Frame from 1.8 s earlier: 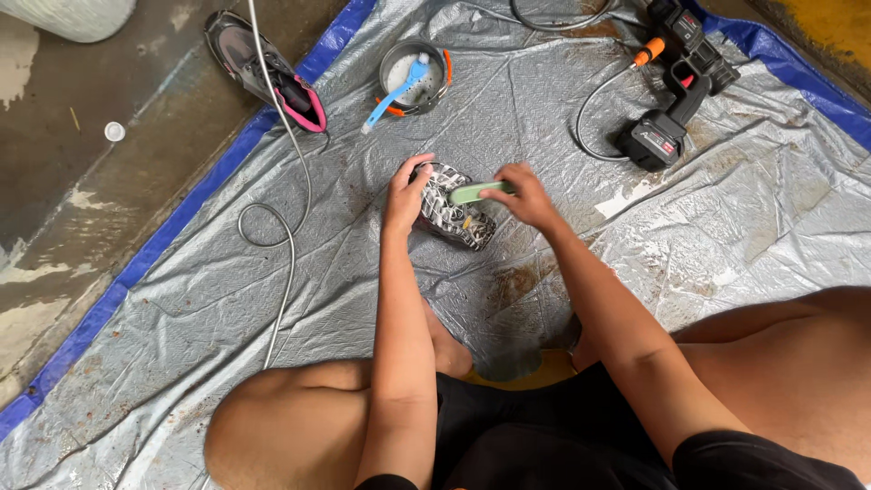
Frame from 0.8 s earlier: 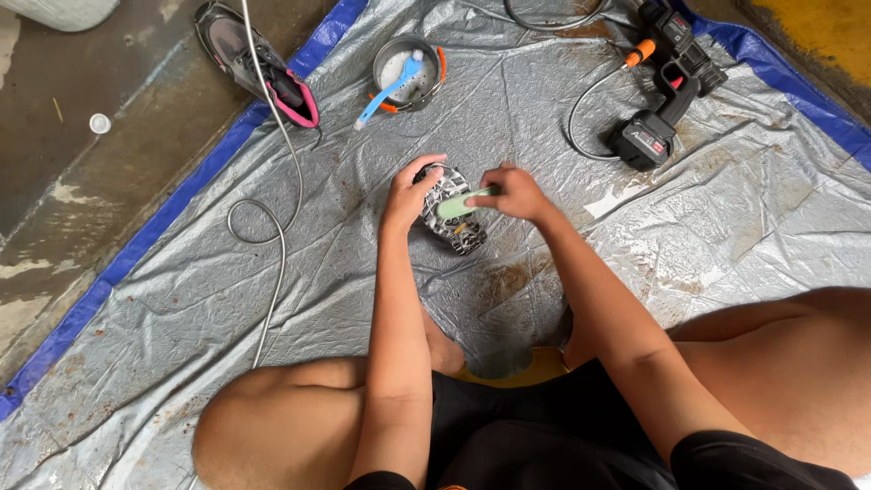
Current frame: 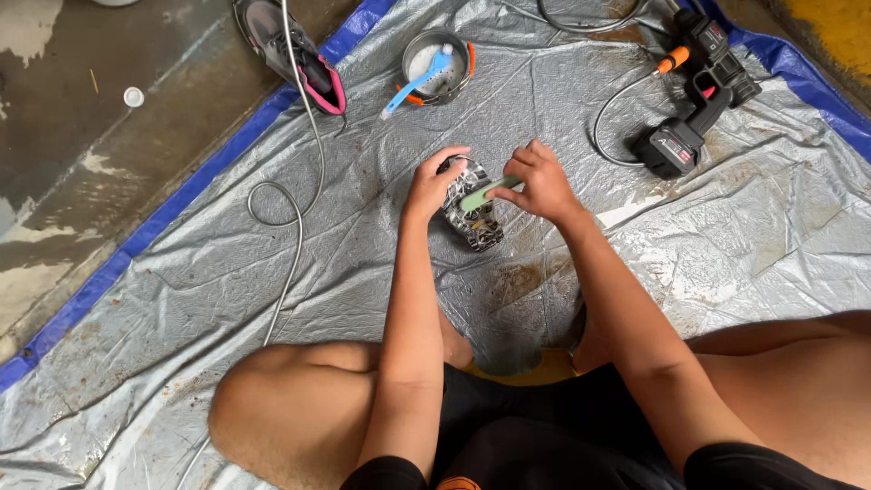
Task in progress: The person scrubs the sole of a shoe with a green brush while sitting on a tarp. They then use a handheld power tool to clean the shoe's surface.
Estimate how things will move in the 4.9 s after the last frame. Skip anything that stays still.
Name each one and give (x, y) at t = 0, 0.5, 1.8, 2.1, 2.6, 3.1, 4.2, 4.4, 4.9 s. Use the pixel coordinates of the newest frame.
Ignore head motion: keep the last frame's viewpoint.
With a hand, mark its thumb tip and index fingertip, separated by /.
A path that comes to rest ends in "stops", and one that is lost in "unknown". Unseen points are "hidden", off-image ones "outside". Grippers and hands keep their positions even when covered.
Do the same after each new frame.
shoe with soapy black treaded sole: (470, 204) (472, 203) (474, 203) (470, 203) (471, 198) (468, 181) stops
green scrub brush: (489, 193) (469, 212) (512, 202) (514, 203) (508, 199) (486, 176) (485, 150) (488, 176) (493, 179)
left hand: (465, 163)/(470, 151) (473, 161)/(480, 149) (472, 160)/(475, 150) (464, 159)/(468, 148) (474, 177)/(456, 142) (458, 177)/(437, 160) stops
right hand: (487, 193)/(508, 178) (469, 208)/(482, 196) (512, 205)/(525, 198) (515, 206)/(529, 197) (509, 201)/(521, 203) (486, 189)/(484, 172) (486, 156)/(486, 150) (487, 190)/(487, 178) (485, 191)/(485, 185)

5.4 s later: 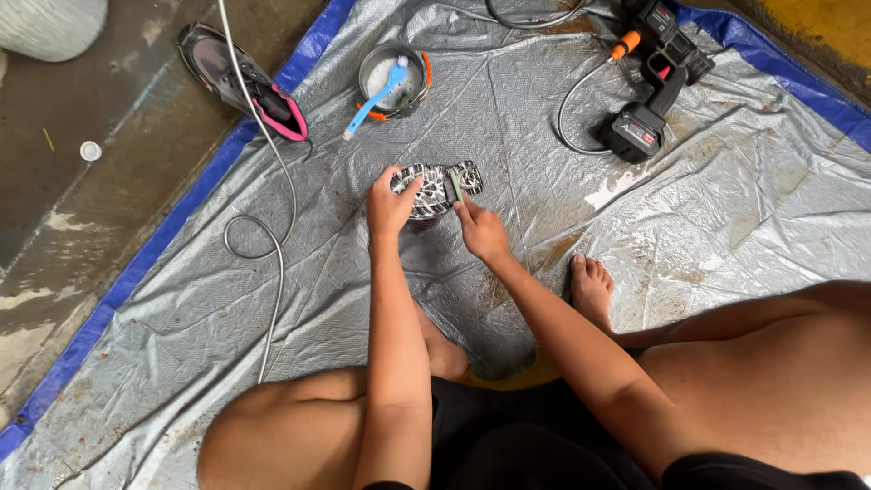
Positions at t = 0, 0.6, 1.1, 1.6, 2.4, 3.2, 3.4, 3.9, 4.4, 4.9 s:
shoe with soapy black treaded sole: (435, 191) (435, 194) (427, 196) (427, 193) (428, 193) (432, 190) (440, 191) (443, 205) (451, 220) (449, 221)
green scrub brush: (457, 191) (440, 188) (434, 196) (456, 189) (443, 190) (453, 216) (465, 181) (477, 193) (478, 195) (477, 205)
left hand: (419, 179)/(406, 170) (413, 172)/(408, 173) (353, 178)/(396, 163) (347, 175)/(384, 159) (369, 177)/(400, 176) (376, 176)/(400, 175) (398, 169)/(407, 169) (439, 203)/(420, 191) (447, 194)/(428, 165) (447, 196)/(429, 164)
right hand: (450, 202)/(451, 200) (446, 205)/(438, 181) (438, 207)/(428, 182) (459, 199)/(453, 174) (445, 198)/(441, 179) (449, 224)/(448, 203) (464, 189)/(465, 187) (453, 215)/(462, 221) (479, 204)/(480, 198) (476, 206)/(495, 184)

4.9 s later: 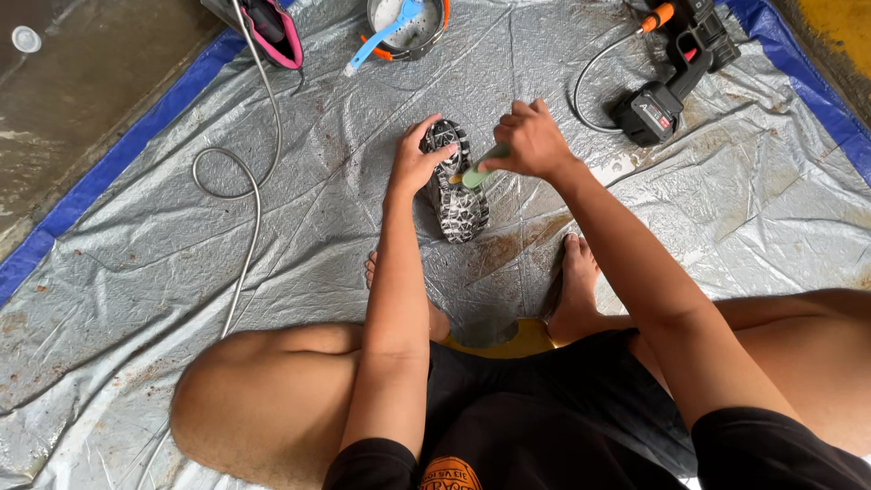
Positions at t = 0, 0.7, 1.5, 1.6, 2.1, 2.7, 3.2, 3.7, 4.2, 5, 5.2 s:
green scrub brush: (485, 167) (476, 195) (465, 179) (454, 221) (467, 194) (460, 170) (475, 160) (470, 159) (472, 119) (477, 148) (466, 136)
left hand: (455, 153)/(439, 116) (459, 154)/(444, 117) (456, 155)/(438, 120) (455, 155)/(438, 122) (450, 157)/(432, 124) (439, 142)/(433, 123) (435, 136)/(435, 119) (435, 134)/(437, 119) (436, 139)/(436, 122) (453, 166)/(436, 111) (455, 168)/(440, 116)
right hand: (483, 168)/(506, 147) (474, 197)/(490, 176) (462, 185)/(493, 170) (452, 229)/(469, 206) (462, 191)/(490, 187) (454, 173)/(482, 163) (473, 162)/(498, 145) (473, 165)/(487, 141) (469, 126)/(499, 110) (477, 143)/(492, 171) (468, 130)/(480, 159)

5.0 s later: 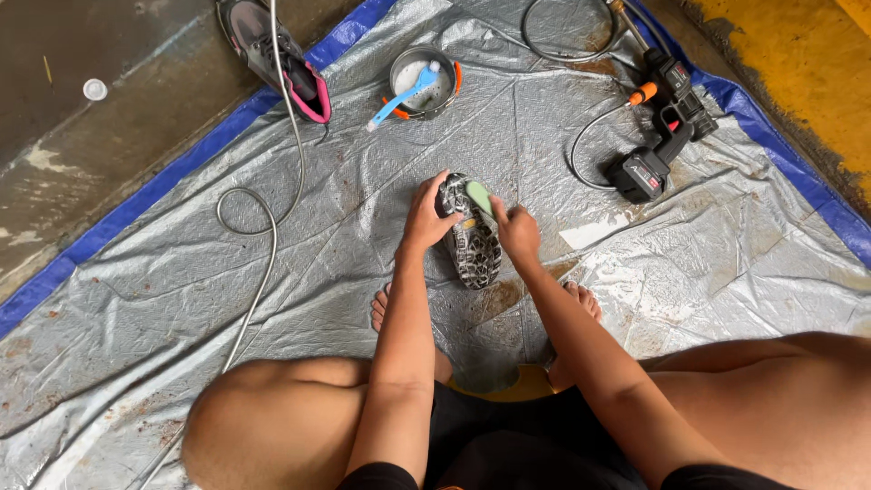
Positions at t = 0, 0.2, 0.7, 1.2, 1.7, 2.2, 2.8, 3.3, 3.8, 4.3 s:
green scrub brush: (485, 203) (474, 192) (473, 183) (472, 168) (487, 166) (480, 194) (484, 196) (485, 190) (477, 210) (472, 204)
left hand: (462, 218)/(448, 170) (463, 220)/(452, 174) (462, 221)/(447, 175) (474, 214)/(460, 169) (479, 210)/(462, 170) (486, 225)/(475, 179) (483, 222)/(472, 179) (473, 230)/(464, 186) (463, 228)/(456, 184) (475, 232)/(462, 186)
right hand: (485, 199)/(498, 224) (477, 187)/(486, 213) (474, 177)/(489, 201) (473, 166)/(489, 187) (487, 165)/(499, 153) (476, 198)/(487, 185) (486, 197)/(495, 182) (484, 191)/(496, 179) (473, 209)/(488, 206) (470, 202)/(488, 195)

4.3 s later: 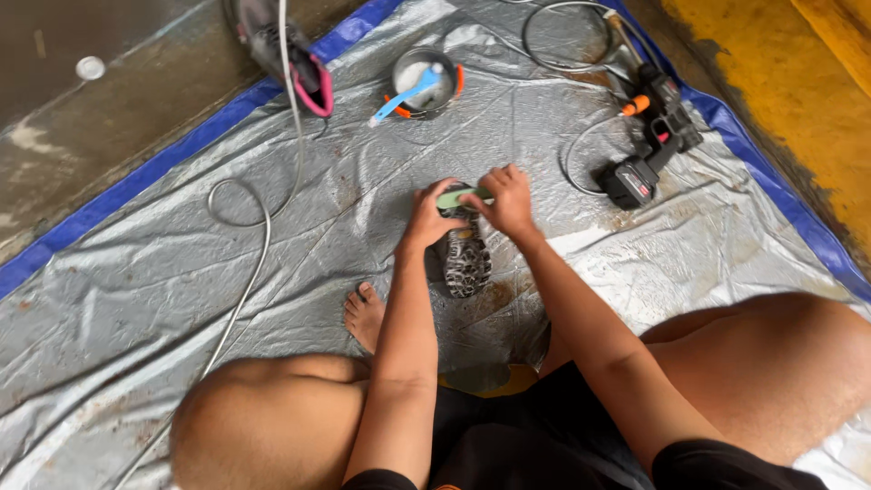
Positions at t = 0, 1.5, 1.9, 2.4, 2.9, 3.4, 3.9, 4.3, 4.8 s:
shoe with soapy black treaded sole: (461, 241) (468, 231) (481, 236) (491, 252) (547, 213) (583, 170) (648, 134) (748, 82) (824, 53)
green scrub brush: (463, 199) (494, 194) (491, 204) (504, 223) (594, 178) (622, 161) (644, 119) (733, 102) (733, 102)
left hand: (465, 227)/(454, 180) (460, 226)/(450, 179) (450, 228)/(455, 186) (453, 197)/(452, 179) (460, 181)/(447, 167) (472, 180)/(453, 164) (469, 153)/(469, 160) (501, 138)/(494, 152) (526, 132)/(499, 125)
right hand: (462, 196)/(479, 191) (489, 194)/(508, 200) (478, 204)/(500, 201) (487, 215)/(507, 216) (527, 192)/(532, 207) (547, 190)/(538, 196) (548, 175)/(547, 183) (533, 182)/(530, 182) (535, 154)/(533, 162)

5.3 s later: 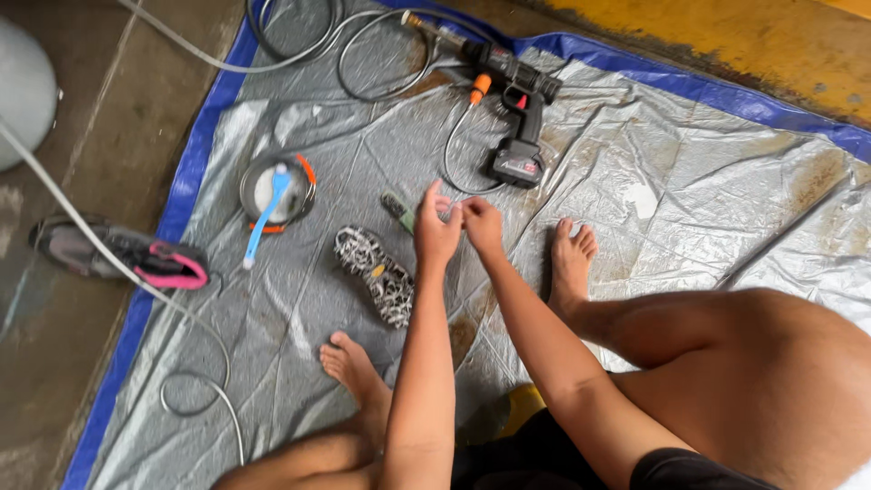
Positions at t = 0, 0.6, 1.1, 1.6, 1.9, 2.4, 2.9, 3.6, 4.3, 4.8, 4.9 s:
shoe with soapy black treaded sole: (376, 275) (376, 275) (376, 275) (376, 275) (376, 275) (376, 275) (390, 258) (388, 252) (390, 252) stops
black cordless pressure washer gun with hose: (521, 93) (480, 117) (478, 127) (460, 169) (461, 160) (457, 178) (497, 159) (486, 161) (498, 172) stops
left hand: (457, 207)/(439, 181) (490, 240)/(476, 174) (489, 256)/(473, 195) (431, 194)/(439, 192) (445, 193)/(450, 190) (447, 205)/(454, 216) (370, 202)/(362, 194) (361, 223)/(346, 210) (353, 219)/(348, 209) (374, 200)/(348, 194) (394, 215)/(353, 200)
right hand: (459, 204)/(456, 205) (479, 157)/(496, 153) (475, 164)/(483, 158) (450, 198)/(455, 194) (453, 189)/(453, 188) (453, 208)/(457, 200) (488, 196)/(498, 169) (477, 194)/(484, 167) (503, 214)/(516, 188) (510, 212)/(513, 183) (509, 211)/(541, 183)

